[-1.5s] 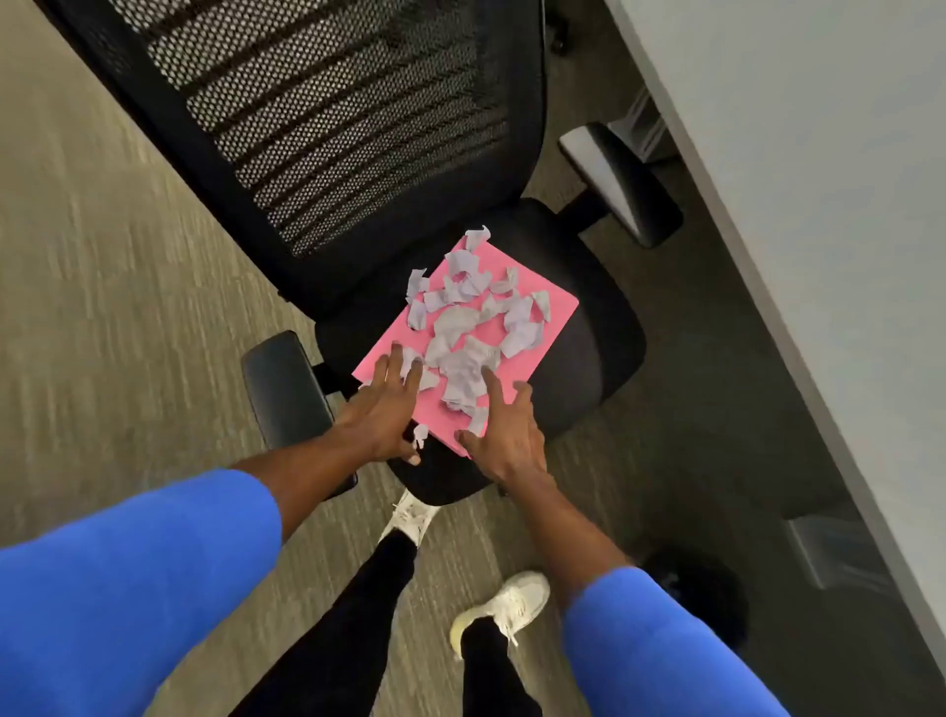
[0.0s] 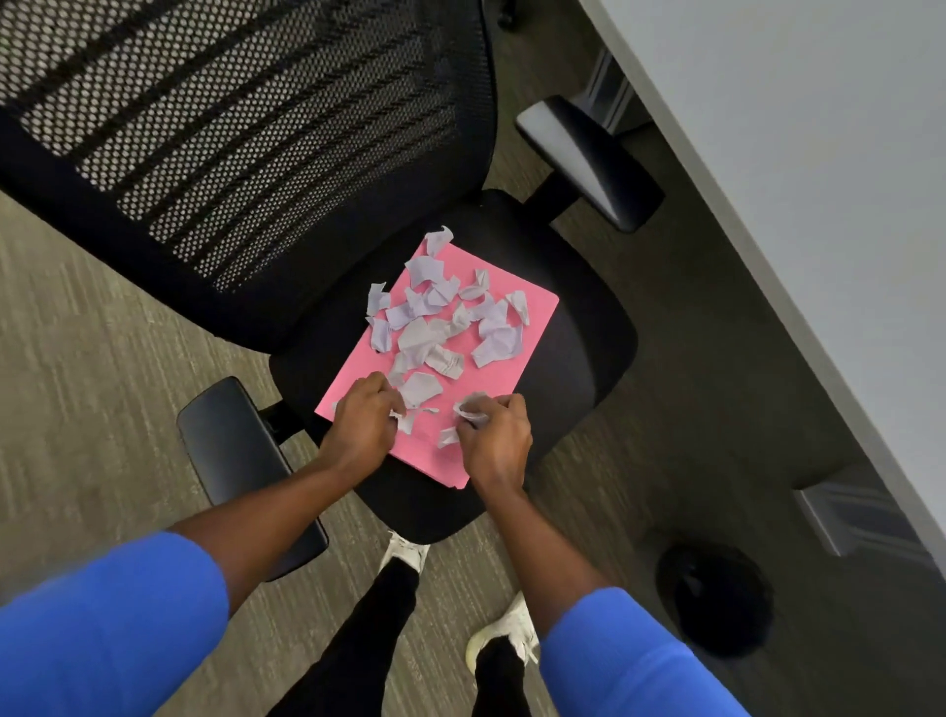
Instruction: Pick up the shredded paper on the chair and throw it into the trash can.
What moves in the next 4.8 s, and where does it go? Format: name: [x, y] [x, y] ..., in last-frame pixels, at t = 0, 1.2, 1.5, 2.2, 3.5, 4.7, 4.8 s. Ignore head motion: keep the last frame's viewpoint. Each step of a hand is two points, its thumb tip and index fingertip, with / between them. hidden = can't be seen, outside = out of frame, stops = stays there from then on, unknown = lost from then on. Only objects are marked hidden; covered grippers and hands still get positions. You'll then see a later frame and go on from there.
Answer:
bunch of white paper scraps: [399, 415] [728, 609] [772, 622] [760, 608] hidden hidden hidden
bunch of white paper scraps: [470, 411] [734, 641] [758, 642] hidden hidden hidden hidden
left hand: [383, 421]/[397, 414] [692, 596]/[702, 599] [753, 616]/[744, 605] [749, 620]/[748, 600] [535, 424]/[526, 412] [417, 381]/[435, 357] [415, 380]/[433, 360]
right hand: [464, 420]/[465, 406] [727, 637]/[733, 631] [752, 636]/[760, 636] [770, 655]/[764, 633] [566, 435]/[585, 403] [489, 348]/[489, 331] [493, 348]/[494, 341]

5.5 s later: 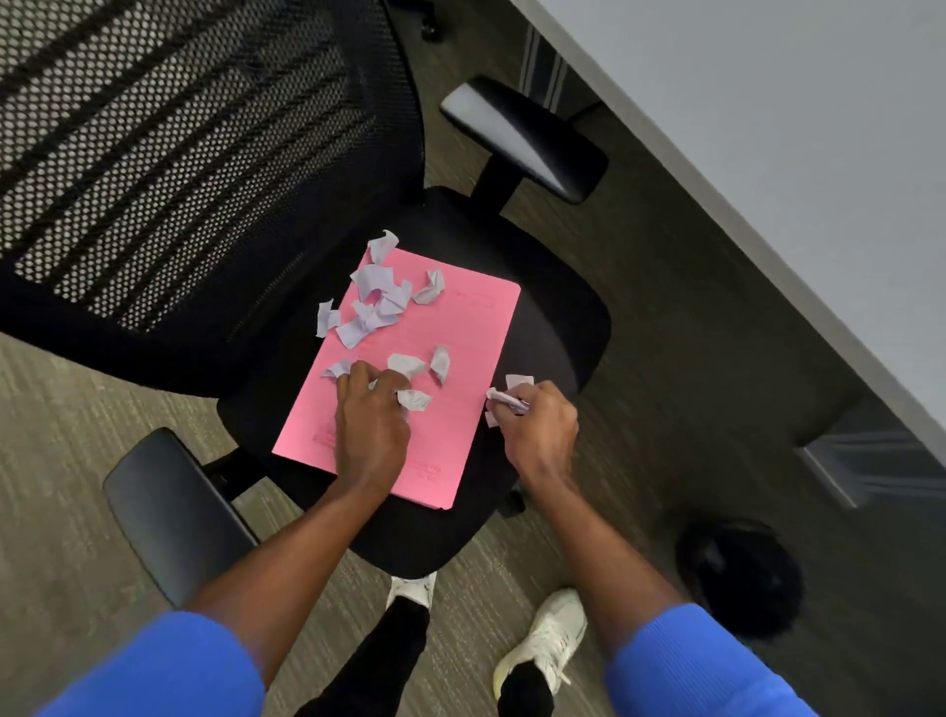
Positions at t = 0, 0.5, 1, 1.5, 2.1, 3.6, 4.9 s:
bunch of white paper scraps: [402, 380] [564, 465] [739, 564] [785, 584] [767, 569] hidden hidden
bunch of white paper scraps: [508, 399] [605, 492] [757, 601] [814, 624] hidden hidden hidden
bunch of white paper scraps: [347, 324] [347, 324] [347, 324] [347, 324] [347, 324] [347, 324] [366, 332]
bunch of white paper scraps: [383, 282] [383, 282] [383, 282] [383, 282] [383, 282] [383, 282] [394, 315]
left hand: [385, 414]/[401, 389] [529, 487]/[554, 468] [701, 563]/[712, 554] [762, 595]/[767, 591] [770, 587]/[761, 564] [417, 378]/[351, 310] [353, 366]/[367, 335]
right hand: [498, 399]/[504, 396] [588, 485]/[595, 481] [740, 593]/[747, 596] [794, 615]/[799, 614] [798, 605]/[794, 592] [446, 395]/[475, 328] [396, 319]/[384, 314]

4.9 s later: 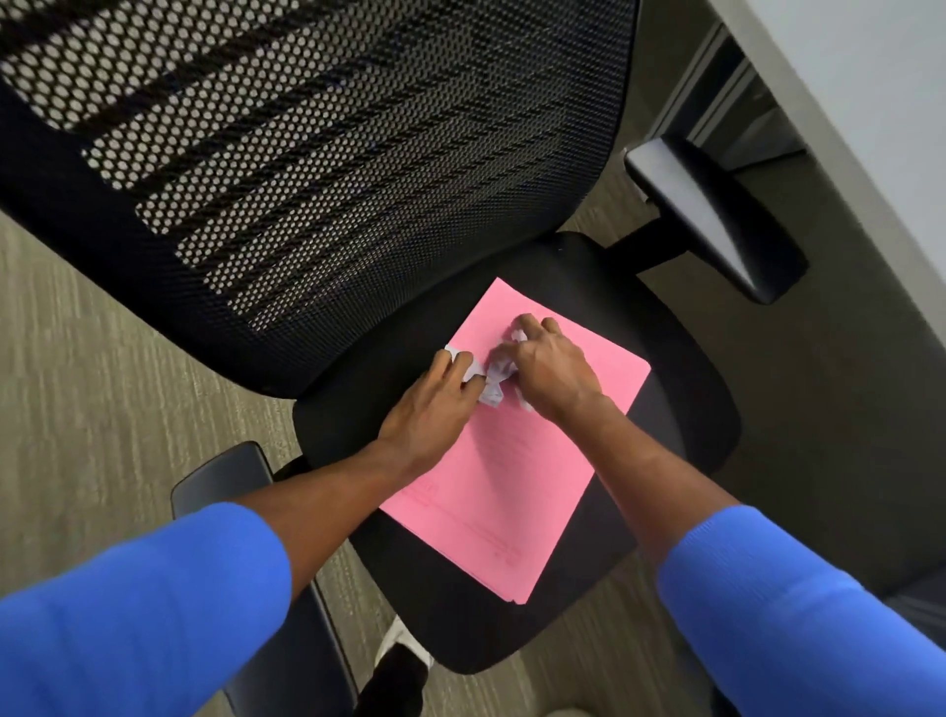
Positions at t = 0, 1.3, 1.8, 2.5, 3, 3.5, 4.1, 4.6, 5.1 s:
bunch of white paper scraps: [471, 373] [493, 421] [612, 494] outside outside outside hidden hidden hidden
bunch of white paper scraps: [507, 362] [530, 414] [671, 540] outside outside hidden hidden hidden hidden
left hand: [451, 407]/[473, 376] [446, 432]/[465, 422] [563, 493]/[577, 497] outside/[822, 715] outside outside outside [736, 669]/[721, 670] [637, 500]/[629, 510]
right hand: [512, 370]/[497, 358] [531, 409]/[527, 403] [646, 534]/[646, 516] outside outside outside outside [773, 685]/[760, 670] [671, 569]/[674, 553]

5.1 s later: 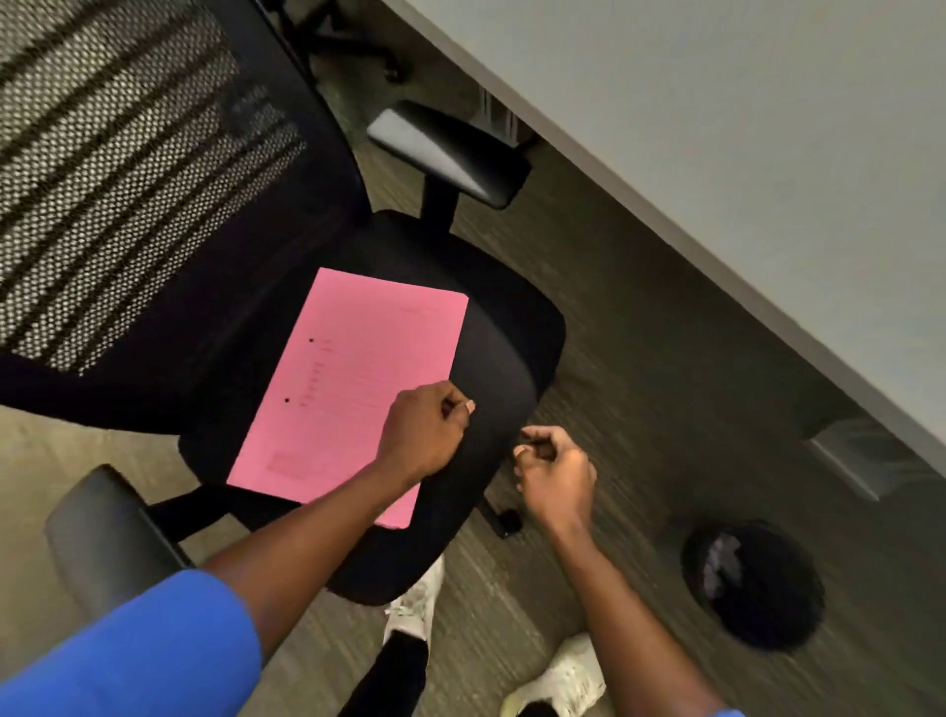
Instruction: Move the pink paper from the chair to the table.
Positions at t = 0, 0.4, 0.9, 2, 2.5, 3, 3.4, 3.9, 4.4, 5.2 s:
pink paper folder: [355, 390] [355, 390] [362, 395] [596, 466] [829, 436] [774, 225] [808, 25] outside outside outside
left hand: [467, 404]/[465, 415] [311, 367]/[307, 373] [294, 403]/[272, 387] [457, 483]/[446, 417] [638, 451]/[636, 343] [604, 217]/[591, 130] [622, 28]/outside outside outside outside
right hand: [523, 452]/[520, 437] [448, 428]/[456, 410] [419, 434]/[442, 418] [761, 605]/[793, 544] outside outside outside outside outside outside

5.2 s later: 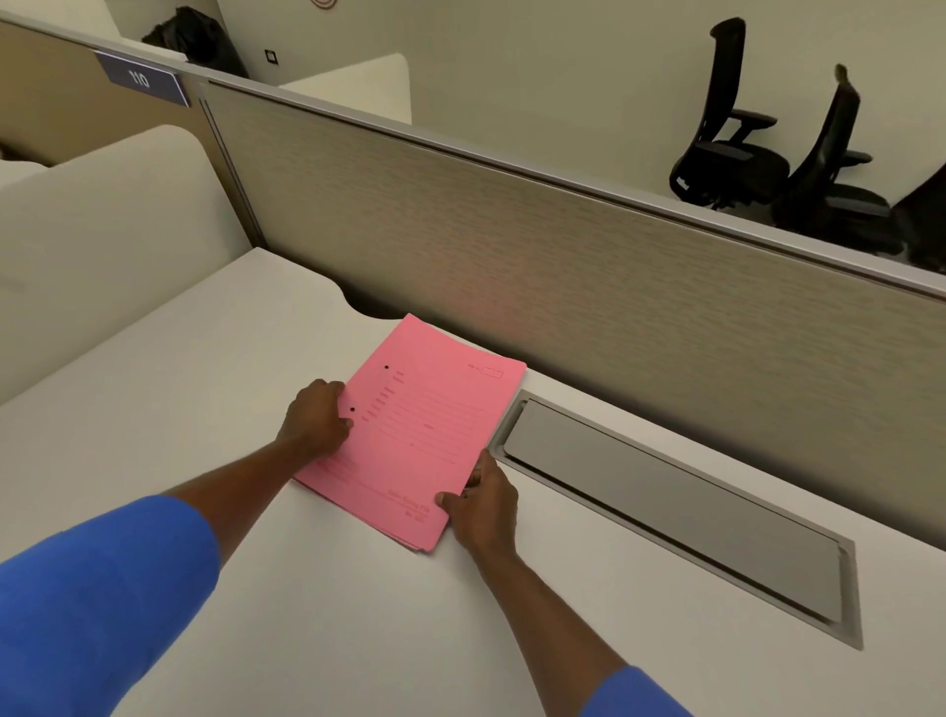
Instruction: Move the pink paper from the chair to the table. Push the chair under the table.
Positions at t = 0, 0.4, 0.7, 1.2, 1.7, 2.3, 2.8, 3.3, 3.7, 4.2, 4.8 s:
left hand: [349, 420]/[337, 392] [356, 412]/[344, 395] [357, 410]/[348, 394] [368, 405]/[345, 380] [300, 527]/[274, 512] outside unknown
right hand: [439, 497]/[463, 458] [439, 483]/[461, 458] [448, 483]/[469, 463] [449, 484]/[465, 473] [442, 625]/[448, 601] outside unknown

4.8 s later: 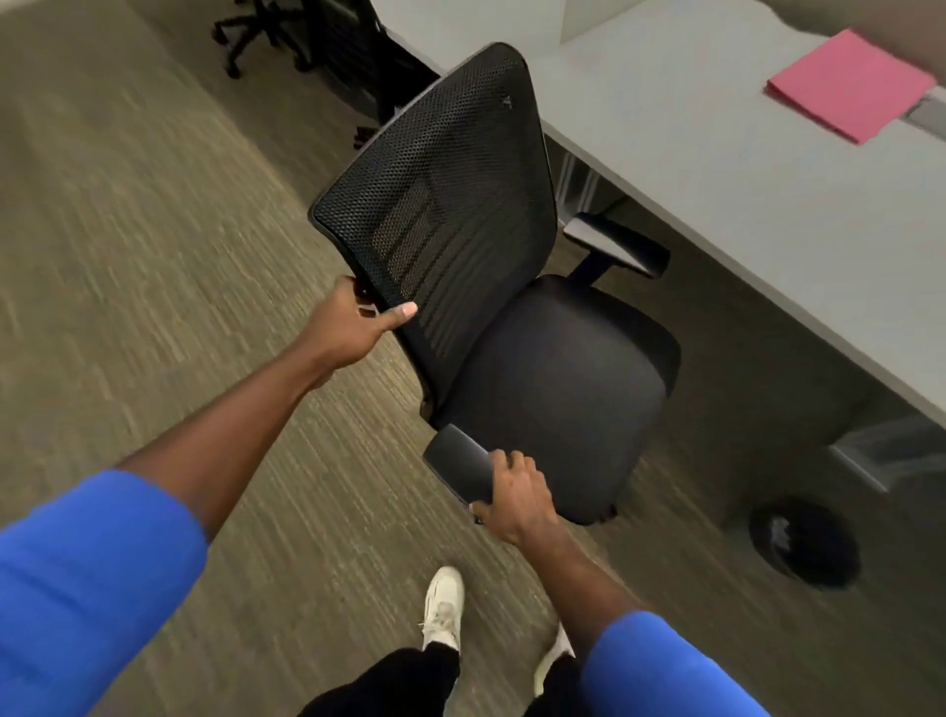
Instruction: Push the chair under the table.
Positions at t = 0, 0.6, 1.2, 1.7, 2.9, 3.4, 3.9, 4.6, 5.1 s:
black mesh-back office chair: [495, 333] [492, 340] [504, 348] [511, 365] [563, 395] [574, 396] [587, 388] [648, 381] [667, 364]
left hand: [416, 305]/[378, 295] [391, 268]/[392, 258] [478, 346]/[474, 341] [564, 433]/[556, 443] [455, 335]/[432, 272] [501, 361]/[488, 283] [539, 341]/[522, 267] [683, 324]/[650, 264] [748, 293]/[712, 240]
right hand: [474, 503]/[495, 461] [493, 510]/[496, 457] [595, 534]/[574, 477] [638, 543]/[634, 480] [589, 518]/[647, 499] [623, 499]/[682, 485] [663, 472]/[720, 458] [882, 444]/[903, 415] [933, 405]/outside

